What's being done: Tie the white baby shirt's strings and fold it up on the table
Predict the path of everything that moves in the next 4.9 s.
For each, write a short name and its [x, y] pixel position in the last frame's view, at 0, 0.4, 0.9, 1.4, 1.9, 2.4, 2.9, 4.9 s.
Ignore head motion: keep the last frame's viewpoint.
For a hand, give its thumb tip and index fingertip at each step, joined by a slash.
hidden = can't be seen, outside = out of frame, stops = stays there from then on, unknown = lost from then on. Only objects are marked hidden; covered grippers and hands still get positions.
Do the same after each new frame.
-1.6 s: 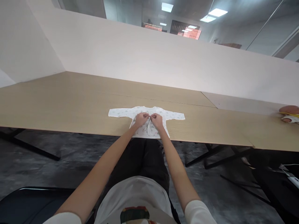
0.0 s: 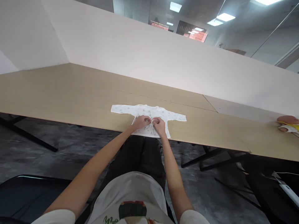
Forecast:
left hand: [151, 122]/[151, 122] [151, 122]/[151, 122] [152, 121]/[152, 120] [150, 122]/[151, 122] [149, 122]/[152, 118] [146, 123]/[147, 117] [133, 109]/[131, 108] [117, 111]/[118, 111]
right hand: [154, 122]/[153, 119] [154, 122]/[153, 119] [152, 123]/[151, 119] [152, 123]/[152, 120] [153, 123]/[152, 120] [155, 123]/[153, 121] [168, 114]/[169, 113] [195, 120]/[191, 121]

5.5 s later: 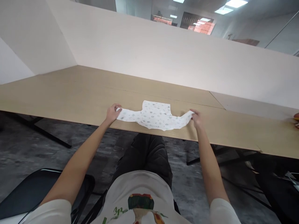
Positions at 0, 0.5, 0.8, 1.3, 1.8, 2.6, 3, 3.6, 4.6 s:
left hand: [122, 109]/[121, 106] [121, 110]/[121, 107] [122, 110]/[121, 107] [122, 110]/[122, 108] [122, 110]/[122, 109] [125, 107]/[125, 105] [157, 104]/[157, 101] [148, 120]/[150, 117] [144, 111]/[146, 112]

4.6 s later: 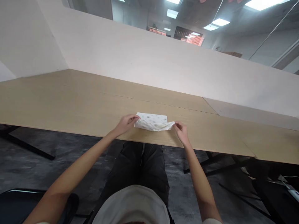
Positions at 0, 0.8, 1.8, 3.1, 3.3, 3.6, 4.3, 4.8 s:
white patterned baby shirt: [152, 123] [152, 123] [152, 123] [152, 124] [152, 124] [152, 122] [152, 114] [150, 127]
left hand: [138, 118]/[140, 119] [140, 115]/[140, 116] [140, 115]/[140, 116] [140, 116]/[140, 116] [140, 116]/[140, 116] [140, 113]/[140, 114] [141, 96]/[137, 96] [128, 115]/[125, 112]
right hand: [173, 123]/[170, 123] [166, 120]/[165, 119] [166, 120]/[166, 119] [166, 120]/[166, 120] [166, 120]/[166, 120] [168, 117]/[168, 119] [171, 104]/[174, 106] [176, 126]/[177, 124]

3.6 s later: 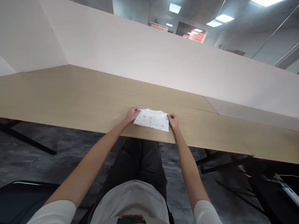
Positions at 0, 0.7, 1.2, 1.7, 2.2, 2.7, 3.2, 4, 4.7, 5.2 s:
white patterned baby shirt: [152, 120] [152, 112] [150, 125] [150, 120] [149, 122] stops
left hand: [140, 111]/[140, 111] [142, 94]/[137, 94] [128, 112]/[125, 109] [122, 105]/[117, 103] [128, 104]/[129, 104] [151, 112]/[151, 112] [151, 112]/[151, 113] [151, 112]/[152, 113] [151, 113]/[152, 114] [150, 116]/[150, 118]
right hand: [167, 115]/[168, 117] [171, 102]/[174, 104] [176, 124]/[176, 122] [185, 116]/[185, 115] [173, 115]/[172, 111] [155, 114]/[154, 113] [154, 112]/[153, 112] [155, 113]/[153, 114] [155, 112]/[155, 110] [154, 115]/[153, 114]

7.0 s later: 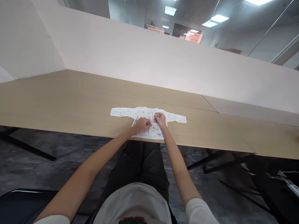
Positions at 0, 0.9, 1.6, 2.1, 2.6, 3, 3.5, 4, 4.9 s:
left hand: [151, 125]/[150, 126] [151, 124]/[150, 126] [150, 125]/[150, 125] [149, 125]/[151, 124] [149, 126]/[152, 124] [150, 114]/[151, 114] stops
right hand: [155, 116]/[155, 114] [153, 126]/[152, 123] [152, 124]/[151, 123] [155, 123]/[154, 120] [151, 114]/[151, 115] [155, 115]/[153, 113] [154, 114]/[151, 113] stops

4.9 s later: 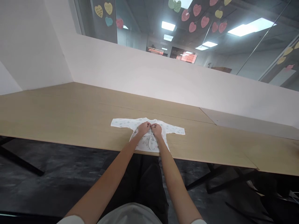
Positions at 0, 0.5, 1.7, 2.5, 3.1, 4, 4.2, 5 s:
left hand: [149, 125]/[150, 125] [149, 125]/[150, 126] [149, 129]/[150, 129] [149, 127]/[150, 128] [148, 129]/[149, 127] [149, 137]/[151, 137] stops
right hand: [151, 126]/[151, 126] [152, 126]/[150, 126] [151, 130]/[149, 127] [152, 129]/[150, 127] [152, 130]/[151, 128] [152, 137]/[151, 133] stops

